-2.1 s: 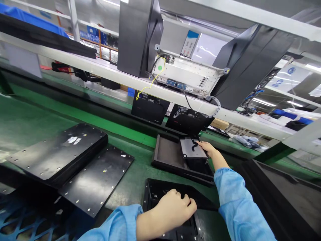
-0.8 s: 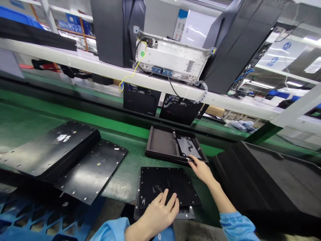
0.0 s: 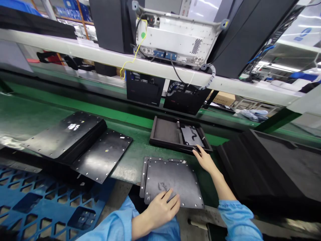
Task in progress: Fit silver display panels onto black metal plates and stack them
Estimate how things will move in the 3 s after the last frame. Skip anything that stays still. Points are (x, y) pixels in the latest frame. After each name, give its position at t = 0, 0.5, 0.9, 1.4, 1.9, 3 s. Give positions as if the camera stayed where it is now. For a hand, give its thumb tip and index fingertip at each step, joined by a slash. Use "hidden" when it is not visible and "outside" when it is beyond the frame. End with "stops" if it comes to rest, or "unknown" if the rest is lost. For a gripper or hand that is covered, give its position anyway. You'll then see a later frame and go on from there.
thin stack of black metal plates: (172, 182) (171, 183) (174, 183) (174, 184) (171, 183) (167, 174)
left hand: (177, 206)/(179, 201) (147, 184)/(146, 181) (142, 184)/(140, 175) (142, 180)/(142, 173) (144, 178)/(142, 173) (142, 176)/(142, 171)
right hand: (194, 150)/(195, 145) (194, 184)/(196, 187) (199, 183)/(199, 188) (200, 184)/(201, 189) (194, 193)/(198, 184) (189, 181)/(178, 173)

